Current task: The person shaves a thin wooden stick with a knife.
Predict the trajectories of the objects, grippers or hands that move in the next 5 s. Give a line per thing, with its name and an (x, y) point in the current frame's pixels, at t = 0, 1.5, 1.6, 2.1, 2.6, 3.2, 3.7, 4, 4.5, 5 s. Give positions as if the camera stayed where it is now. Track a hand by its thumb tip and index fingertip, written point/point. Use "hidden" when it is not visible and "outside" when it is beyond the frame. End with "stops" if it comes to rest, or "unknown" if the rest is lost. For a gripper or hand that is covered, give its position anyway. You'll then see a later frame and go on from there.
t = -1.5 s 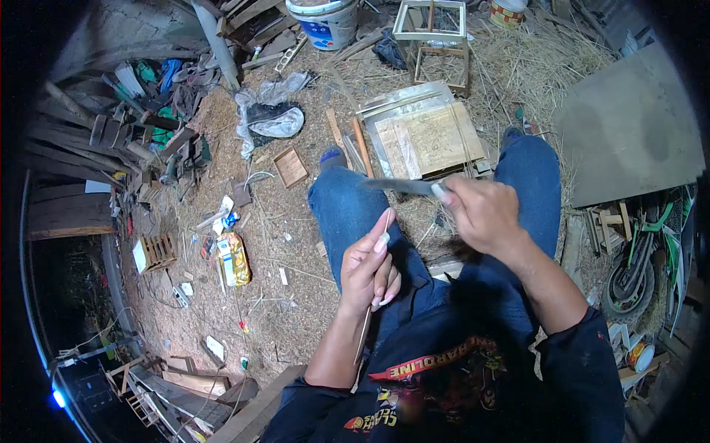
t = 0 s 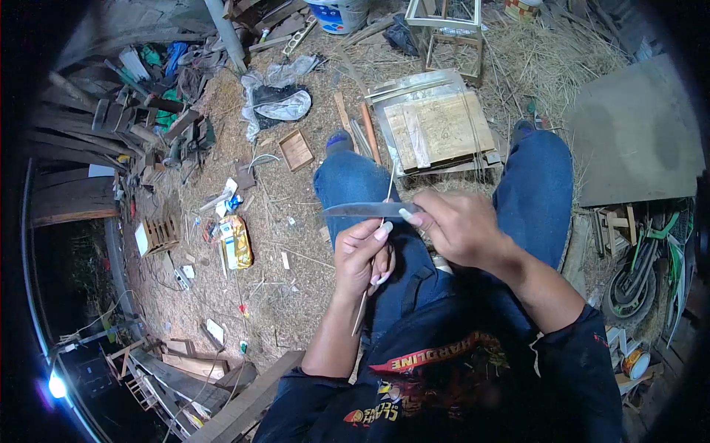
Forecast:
black-handled knife: (388, 209) (366, 185) (365, 182) (358, 183) (360, 191) (360, 195) (364, 190) (364, 179) (367, 170) (364, 189)
thin wooden stick: (375, 246) (356, 239) (355, 240) (350, 212) (357, 205) (357, 208) (355, 208) (354, 210) stops
left hand: (383, 230)/(390, 205) (357, 219)/(368, 222) (353, 221)/(364, 228) (353, 203)/(357, 214) (359, 202)/(361, 211) stops
right hand: (414, 219)/(422, 213) (389, 198)/(383, 181) (387, 195)/(380, 179) (385, 193)/(371, 184) (396, 197)/(369, 193) (388, 197)/(374, 194) (391, 191)/(376, 187) (390, 190)/(376, 183) (393, 183)/(380, 177) (392, 199)/(376, 194)

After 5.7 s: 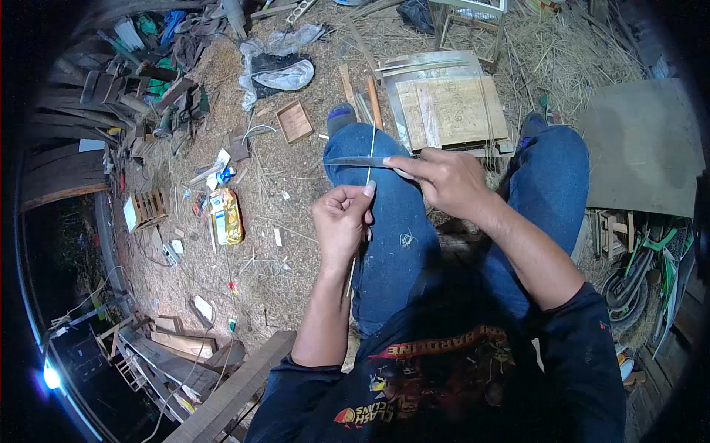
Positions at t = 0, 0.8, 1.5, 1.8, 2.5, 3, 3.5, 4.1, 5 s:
black-handled knife: (379, 163) (376, 180) (381, 172) (379, 178) (378, 175) (381, 171) (387, 159) (380, 189) (383, 193)
thin wooden stick: (365, 199) (365, 198) (366, 196) (365, 198) (363, 200) (364, 201) (362, 228) (366, 203) (366, 215)
left hand: (370, 188)/(371, 197) (367, 192)/(371, 200) (369, 190)/(372, 198) (368, 189)/(372, 197) (364, 194)/(367, 203) (368, 199)/(370, 207) (364, 225)/(366, 232) (366, 200)/(369, 207) (367, 214)/(370, 222)
right hand: (408, 177)/(392, 166) (403, 187)/(387, 179) (410, 183)/(391, 176) (413, 185)/(390, 179) (410, 182)/(391, 171) (413, 180)/(392, 171) (420, 173)/(399, 163) (411, 198)/(391, 192) (416, 202)/(393, 194)

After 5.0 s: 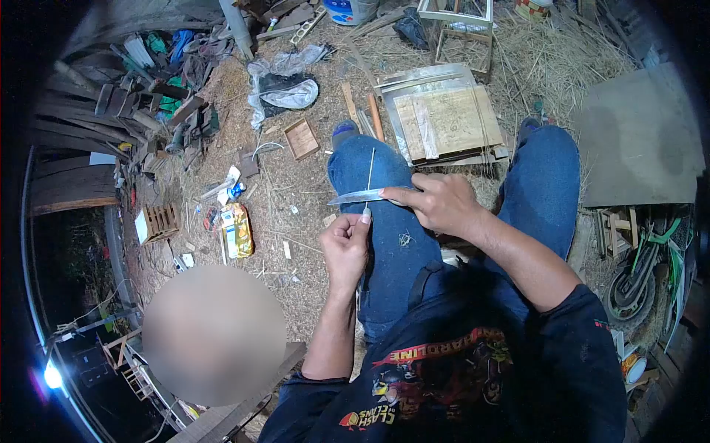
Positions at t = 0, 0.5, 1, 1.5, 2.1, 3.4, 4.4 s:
black-handled knife: (379, 195) (381, 199) (382, 188) (383, 161) (407, 116) (525, 27) (550, 129)
thin wooden stick: (365, 216) (369, 215) (369, 219) (368, 224) (377, 225) (442, 102) (384, 128)
left hand: (366, 215)/(369, 222) (370, 215)/(371, 222) (368, 218)/(370, 226) (368, 224)/(368, 233) (371, 236)/(378, 242) (394, 161)/(393, 154) (393, 122)/(403, 114)
right hand: (411, 202)/(389, 195) (413, 202)/(388, 198) (407, 189)/(392, 184) (406, 172)/(390, 162) (395, 149)/(396, 157) (490, 34)/(491, 49) (489, 120)/(492, 122)

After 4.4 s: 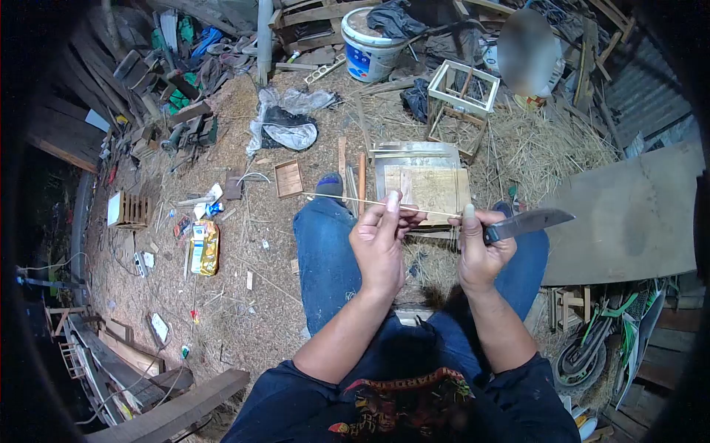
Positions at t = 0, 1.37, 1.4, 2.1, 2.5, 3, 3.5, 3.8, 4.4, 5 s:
black-handled knife: (513, 227) (374, 236) (368, 234) (348, 259) (351, 257) (356, 243) (347, 253) (345, 262) (364, 232) (354, 242)
thin wooden stick: (383, 204) (345, 211) (346, 218) (350, 222) (353, 221) (352, 220) (351, 221) (351, 222) (350, 227) (348, 232)
left hand: (391, 201)/(399, 194) (352, 254)/(358, 250) (349, 257)/(354, 254) (344, 268)/(348, 273) (346, 267)/(350, 273) (345, 266)/(348, 273) (340, 269)/(346, 277) (339, 268)/(347, 275) (340, 270)/(347, 275) (339, 277)/(343, 283)
right hand: (467, 214)/(468, 216) (382, 260)/(387, 241) (383, 258)/(384, 238) (374, 268)/(356, 259) (382, 261)/(361, 256) (382, 255)/(364, 247) (372, 261)/(355, 255) (373, 268)/(353, 260) (388, 246)/(371, 237) (380, 247)/(363, 239)

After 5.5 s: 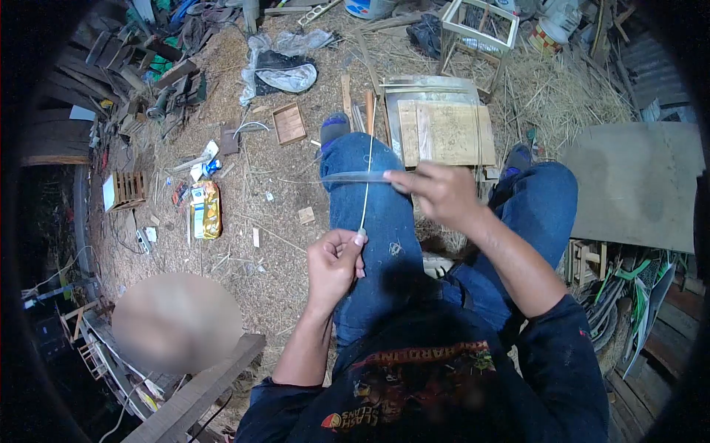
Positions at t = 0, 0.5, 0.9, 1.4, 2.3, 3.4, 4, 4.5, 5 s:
black-handled knife: (380, 177) (377, 177) (392, 161) (375, 196) (380, 189) (383, 188) (399, 166) (381, 189) (379, 192)
thin wooden stick: (367, 183) (366, 189) (365, 192) (364, 193) (376, 186) (376, 193) (369, 201) (369, 196) (365, 203)
left hand: (360, 234)/(364, 242) (355, 235)/(361, 244) (352, 242)/(357, 250) (351, 240)/(359, 249) (375, 203)/(369, 224) (373, 209)/(367, 227) (369, 213)/(365, 232) (367, 209)/(364, 231) (364, 213)/(362, 236)
right hand: (404, 188)/(391, 180) (405, 187)/(386, 174) (418, 175)/(400, 165) (400, 201)/(383, 189) (401, 203)/(387, 188) (408, 198)/(395, 184) (420, 177)/(408, 163) (404, 196)/(390, 185) (400, 202)/(385, 190)

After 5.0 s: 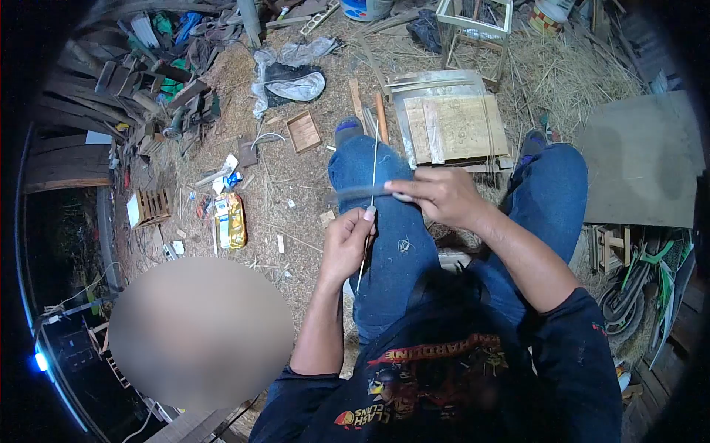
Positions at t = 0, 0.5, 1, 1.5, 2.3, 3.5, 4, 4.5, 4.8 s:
black-handled knife: (384, 189) (384, 188) (388, 171) (379, 191) (384, 175) (383, 158) (383, 154) (407, 125) (412, 121)
thin wooden stick: (372, 202) (374, 196) (371, 198) (371, 198) (372, 202) (370, 212) (366, 211) (383, 227) (390, 225)
left hand: (371, 211)/(371, 234) (374, 202)/(367, 217) (372, 204)/(372, 221) (373, 204)/(372, 221) (375, 210)/(366, 228) (372, 213)/(366, 235) (365, 211)/(362, 233) (377, 236)/(372, 256) (386, 232)/(379, 249)
right hand: (405, 198)/(389, 187) (411, 193)/(392, 184) (413, 176)/(397, 166) (406, 196)/(390, 187) (408, 176)/(396, 169) (401, 165)/(390, 159) (401, 160)/(390, 152) (405, 151)/(408, 161) (403, 150)/(408, 158)

